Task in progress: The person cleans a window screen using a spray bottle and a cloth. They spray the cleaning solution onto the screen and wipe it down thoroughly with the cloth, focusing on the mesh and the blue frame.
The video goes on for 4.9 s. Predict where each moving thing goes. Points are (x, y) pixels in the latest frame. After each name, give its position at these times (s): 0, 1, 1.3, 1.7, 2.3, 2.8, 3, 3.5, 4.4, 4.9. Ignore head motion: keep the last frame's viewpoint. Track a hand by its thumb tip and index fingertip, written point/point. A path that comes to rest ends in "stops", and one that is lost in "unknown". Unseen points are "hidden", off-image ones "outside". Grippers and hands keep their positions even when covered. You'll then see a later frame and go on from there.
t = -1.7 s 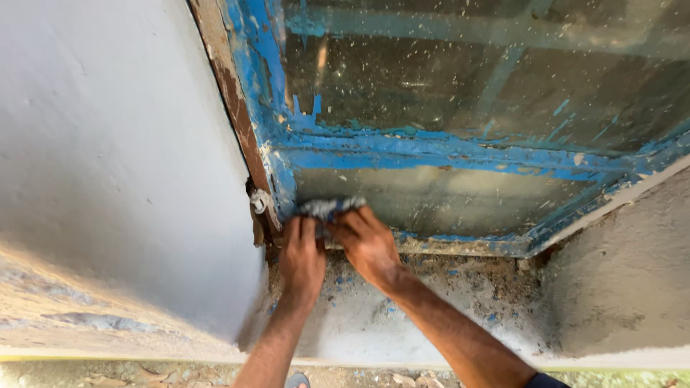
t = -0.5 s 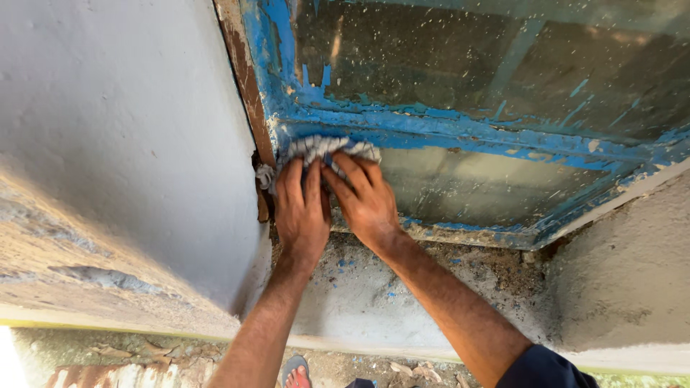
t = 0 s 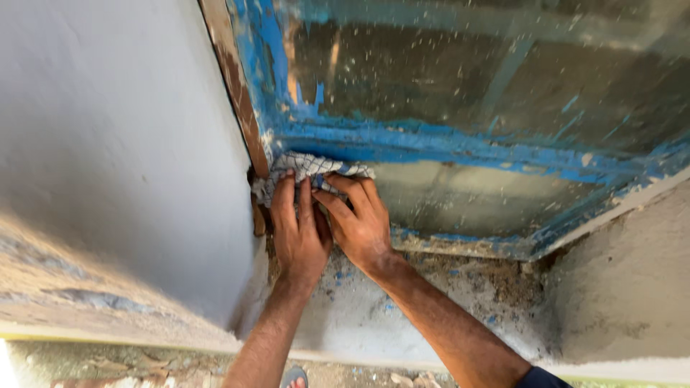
white checkered cloth: (315, 171) (323, 165) (319, 187) (313, 214) (318, 209) (333, 194) (332, 198) (331, 213) (390, 181) (360, 222)
left hand: (317, 208)/(304, 179) (327, 214)/(306, 186) (326, 224)/(302, 201) (318, 254)/(297, 227) (322, 248)/(302, 220) (332, 239)/(313, 209) (332, 237)/(316, 209) (330, 245)/(313, 217) (380, 223)/(381, 197) (348, 255)/(349, 231)
right hand: (335, 206)/(320, 190) (333, 196)/(319, 183) (327, 223)/(313, 200) (327, 247)/(311, 232) (333, 240)/(314, 227) (340, 224)/(332, 213) (347, 235)/(334, 212) (342, 238)/(331, 228) (403, 216)/(395, 190) (381, 248)/(367, 229)

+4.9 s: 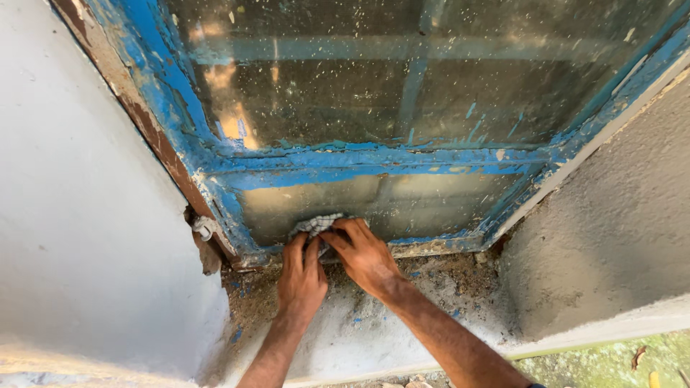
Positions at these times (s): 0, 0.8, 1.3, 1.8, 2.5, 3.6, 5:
white checkered cloth: (320, 226) (312, 203) (326, 228) (290, 229) (284, 231) (250, 179) (454, 173)
left hand: (316, 260)/(312, 237) (309, 240)/(297, 219) (315, 260)/(320, 238) (281, 261)/(282, 243) (285, 268)/(281, 238) (275, 221)/(247, 196) (452, 220)/(467, 187)
right hand: (343, 248)/(326, 233) (320, 230)/(307, 217) (348, 245)/(334, 229) (313, 247)/(296, 237) (318, 250)/(296, 233) (269, 219)/(253, 189) (471, 199)/(488, 181)

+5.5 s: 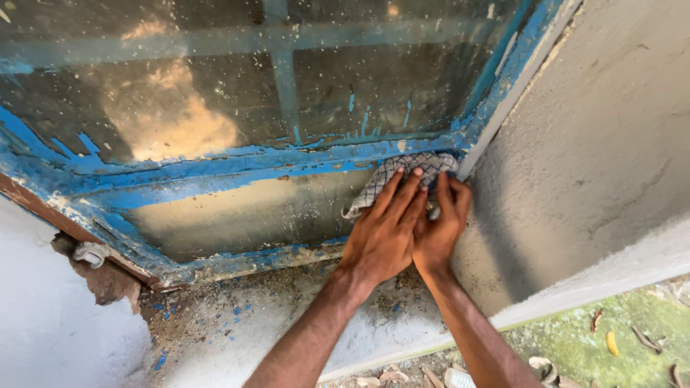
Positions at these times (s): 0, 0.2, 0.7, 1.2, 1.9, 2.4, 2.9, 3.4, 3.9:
white checkered cloth: (405, 172) (404, 177) (409, 167) (380, 208) (389, 209) (402, 181) (384, 193) (334, 203) (289, 198)
left hand: (407, 220)/(417, 187) (402, 230)/(415, 193) (400, 217)/(415, 183) (359, 252)/(381, 223) (378, 252)/(390, 221) (397, 231)/(407, 207) (367, 242)/(382, 210) (324, 248)/(327, 216) (290, 255)/(284, 219)
right hand: (424, 192)/(437, 170) (421, 201)/(434, 180) (426, 190)/(443, 168) (392, 226)/(409, 205) (406, 232)/(415, 222) (423, 207)/(435, 187) (401, 211)/(414, 195) (353, 218)/(356, 201) (311, 218)/(300, 199)

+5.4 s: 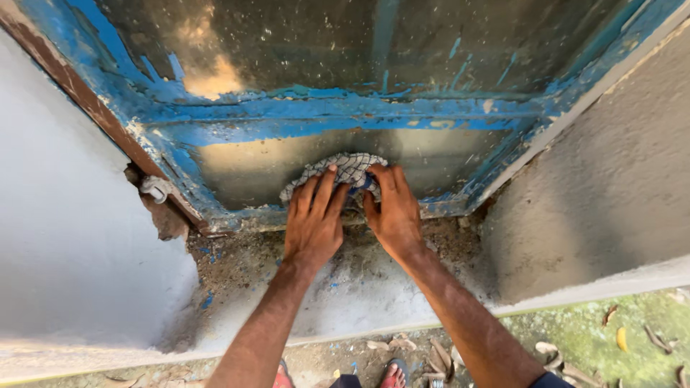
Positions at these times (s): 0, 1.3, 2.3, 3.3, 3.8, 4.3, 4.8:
white checkered cloth: (342, 171) (318, 186) (268, 150) (260, 205) (240, 194) (231, 171) (221, 163)
left hand: (332, 209)/(341, 183) (322, 225)/(316, 199) (276, 198)/(272, 168) (266, 247)/(252, 218) (265, 226)/(228, 207) (253, 213)/(222, 191) (249, 206)/(218, 178)
right hand: (367, 193)/(371, 168) (341, 205)/(334, 186) (297, 182)/(290, 154) (288, 219)/(274, 214) (249, 221)/(231, 204) (249, 206)/(228, 188) (259, 195)/(238, 178)

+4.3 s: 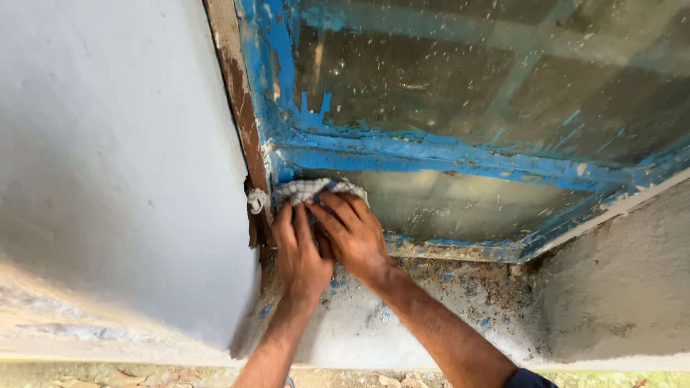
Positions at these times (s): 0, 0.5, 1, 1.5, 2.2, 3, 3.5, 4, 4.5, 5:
white checkered cloth: (315, 191) (314, 183) (322, 209) (398, 234) (448, 222) (530, 215) (528, 217) (536, 223) (540, 224) (498, 233)
left hand: (322, 234)/(300, 208) (327, 227)/(308, 196) (321, 254)/(318, 217) (392, 281)/(394, 245) (435, 268)/(442, 235) (516, 260)/(530, 227) (497, 264)/(524, 231) (512, 270)/(542, 238) (507, 269)/(548, 238) (467, 279)/(495, 248)
right hand: (326, 227)/(315, 207) (341, 219)/(331, 200) (355, 236)/(340, 218) (422, 259)/(421, 240) (472, 252)/(480, 230) (550, 242)/(567, 225) (549, 244)/(566, 226) (549, 255)/(569, 238) (552, 254)/(567, 236) (509, 265)/(534, 245)

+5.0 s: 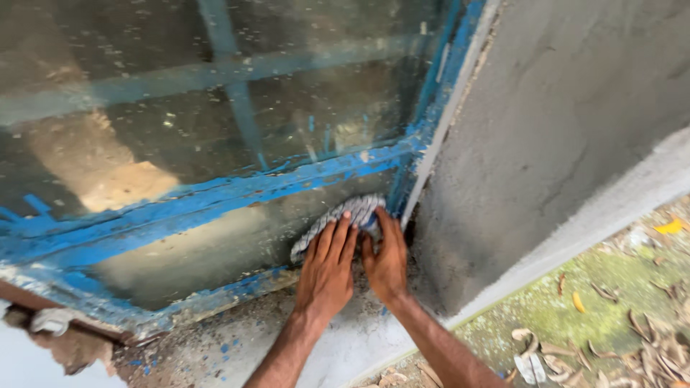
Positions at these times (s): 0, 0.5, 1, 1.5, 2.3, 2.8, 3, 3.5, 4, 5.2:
white checkered cloth: (347, 214) (275, 228) (254, 237) (249, 264) (224, 290) (120, 277) (146, 308) (107, 282) (241, 239) (300, 248)
left hand: (342, 268)/(350, 229) (283, 277)/(274, 243) (265, 282)/(248, 251) (260, 307)/(246, 278) (241, 334)/(219, 306) (160, 320)/(109, 299) (176, 348)/(138, 326) (146, 327)/(99, 307) (267, 287)/(245, 253) (315, 299)/(293, 266)
right hand: (369, 238)/(379, 211) (306, 245)/(300, 222) (283, 250)/(271, 228) (275, 277)/(258, 261) (253, 296)/(231, 289) (167, 300)/(124, 287) (190, 324)/(147, 313) (151, 309)/(109, 299) (279, 256)/(266, 236) (335, 270)/(324, 249)

